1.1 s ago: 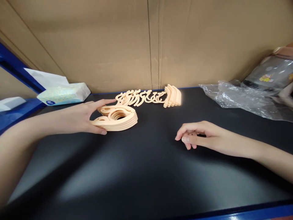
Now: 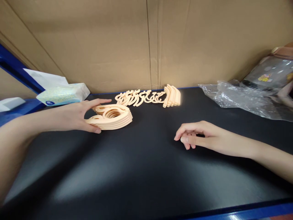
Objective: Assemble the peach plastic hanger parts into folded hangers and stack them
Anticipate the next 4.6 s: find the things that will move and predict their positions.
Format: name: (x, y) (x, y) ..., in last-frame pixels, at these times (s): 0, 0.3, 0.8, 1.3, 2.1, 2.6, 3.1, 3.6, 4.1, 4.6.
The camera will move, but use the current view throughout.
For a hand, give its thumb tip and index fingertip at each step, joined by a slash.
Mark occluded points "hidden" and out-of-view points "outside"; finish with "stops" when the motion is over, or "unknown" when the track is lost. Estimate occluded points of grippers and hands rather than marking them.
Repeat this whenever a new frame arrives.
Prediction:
left hand: (103, 127)/(108, 100) (101, 130)/(107, 99) (158, 144)/(163, 123) (163, 136)/(159, 118) (162, 134)/(161, 117) (163, 135)/(161, 117) (162, 134)/(160, 117) stops
right hand: (180, 139)/(177, 144) (180, 139)/(177, 144) (177, 130)/(174, 134) (169, 134)/(163, 117) (170, 134)/(162, 118) (169, 134)/(162, 118) (175, 120)/(167, 115) (176, 95)/(170, 94) (174, 97)/(168, 95) (177, 93)/(171, 93)

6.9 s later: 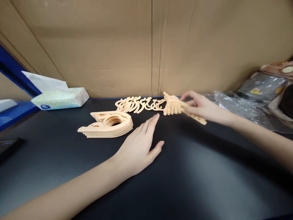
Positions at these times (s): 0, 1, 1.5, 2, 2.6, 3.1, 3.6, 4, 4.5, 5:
long curved peach hanger arm: (191, 115) (177, 137) (181, 141) stops
long curved peach hanger arm: (192, 112) (178, 133) (181, 136) stops
left hand: (161, 140)/(159, 117) (161, 139)/(167, 137) stops
right hand: (184, 109)/(181, 102) (179, 140)/(175, 135) (176, 106)/(170, 105) (174, 99)/(171, 101) (177, 104)/(177, 106) (177, 105)/(162, 103) (174, 102)/(167, 104) (178, 100)/(173, 102) (179, 102)/(166, 100) (178, 104)/(168, 102)

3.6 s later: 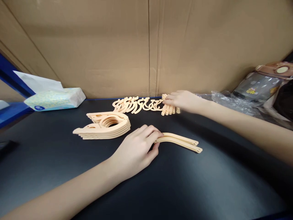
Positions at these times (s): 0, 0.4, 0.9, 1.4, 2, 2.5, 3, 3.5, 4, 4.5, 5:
long curved peach hanger arm: (179, 142) (178, 142) (179, 142) (179, 143) (177, 144) (173, 140) (176, 146) (184, 159) (185, 164) (177, 160) (174, 159)
long curved peach hanger arm: (178, 136) (178, 136) (178, 137) (178, 136) (174, 138) (169, 136) (172, 141) (179, 151) (179, 156) (173, 153) (173, 153)
peach hanger hook: hidden hidden hidden hidden hidden (154, 106) (155, 104) (147, 129) (147, 133) (150, 134) (150, 134)
left hand: (158, 142)/(164, 138) (158, 143)/(164, 139) (157, 142)/(164, 138) (158, 142)/(164, 139) (156, 142)/(157, 144) (156, 146)/(162, 140) (158, 147)/(166, 144) (162, 158)/(170, 156) (168, 165)/(166, 157) (158, 160)/(155, 159) (156, 160)/(159, 157)
right hand: (172, 103)/(164, 104) (176, 100)/(171, 102) (177, 103)/(164, 100) (175, 105)/(165, 102) (159, 109)/(160, 108) (157, 109)/(158, 110) (159, 106)/(159, 109) (159, 133)/(153, 141) (157, 138)/(154, 143) (190, 180)/(178, 154) (184, 170)/(189, 159)

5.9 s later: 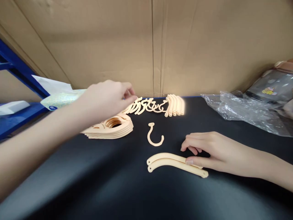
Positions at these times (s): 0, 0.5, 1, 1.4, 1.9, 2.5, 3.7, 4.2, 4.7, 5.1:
pair of short notched peach hanger pieces: hidden hidden (126, 106) (129, 103) (130, 106) (130, 107) (144, 94) (181, 135) (185, 135) (186, 136)
left hand: (135, 98)/(130, 98) (130, 108)/(119, 110) (125, 106)/(117, 108) (130, 99)/(124, 100) (132, 103)/(126, 102) (134, 104)/(125, 104) (150, 88)/(141, 93) (188, 132)/(183, 128) (184, 133)/(178, 130) (176, 146)/(175, 144)
right hand: (185, 160)/(185, 157) (185, 160)/(184, 157) (185, 158)/(182, 156) (184, 159)/(181, 155) (185, 159)/(181, 156) (185, 158)/(181, 155) (185, 145)/(184, 145) (196, 125)/(190, 125) (195, 131)/(191, 131) (199, 143)/(205, 142)

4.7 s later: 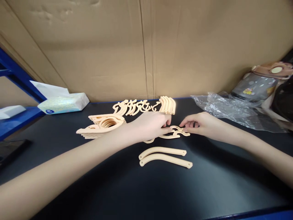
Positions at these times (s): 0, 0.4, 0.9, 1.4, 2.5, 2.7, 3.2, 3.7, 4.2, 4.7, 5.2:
peach hanger hook: (148, 141) hidden hidden hidden (147, 136) (145, 135) (150, 136) (159, 145) (155, 142) (160, 141) (161, 138)
pair of short notched peach hanger pieces: (174, 132) (175, 133) (174, 130) (173, 129) (168, 131) (168, 131) (164, 132) stops
left hand: (172, 130)/(167, 129) (165, 142)/(165, 141) (167, 143)/(169, 137) (170, 149)/(170, 135) (143, 142)/(146, 142) (144, 141)/(142, 143) (148, 149)/(150, 151) (154, 161)/(157, 161) (158, 168)/(150, 156) (151, 151)/(156, 149) (149, 143)/(152, 144)
right hand: (183, 128)/(180, 129) (186, 139)/(192, 138) (186, 133)/(188, 130) (182, 130)/(181, 130) (173, 141)/(171, 142) (172, 141)/(170, 142) (172, 141)/(161, 123) (173, 142)/(161, 137) (172, 147)/(162, 140) (170, 156)/(161, 149) (169, 157)/(158, 142)

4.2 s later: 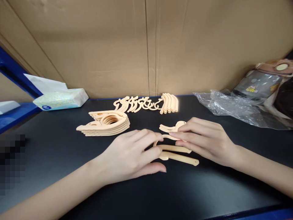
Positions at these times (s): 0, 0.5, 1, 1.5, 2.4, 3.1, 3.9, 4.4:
long curved peach hanger arm: (174, 156) (174, 156) (174, 156) (174, 156) (174, 156) (171, 152) (167, 156) (148, 152)
peach hanger hook: (161, 139) (167, 137) (168, 134) (170, 135) (178, 125) (175, 129) (174, 130) (173, 132)
left hand: (166, 166)/(156, 153) (157, 147)/(161, 146) (155, 139)/(157, 140) (155, 141)/(158, 140) (165, 169)/(155, 164) (159, 154)/(155, 152) (158, 141)/(158, 138) (154, 130)/(154, 138)
right hand: (180, 143)/(169, 137) (179, 153)/(168, 146) (177, 154)/(163, 138) (176, 142)/(172, 136) (176, 132)/(178, 138) (174, 138)/(176, 143) (173, 137)/(176, 143) (173, 141)/(178, 147)

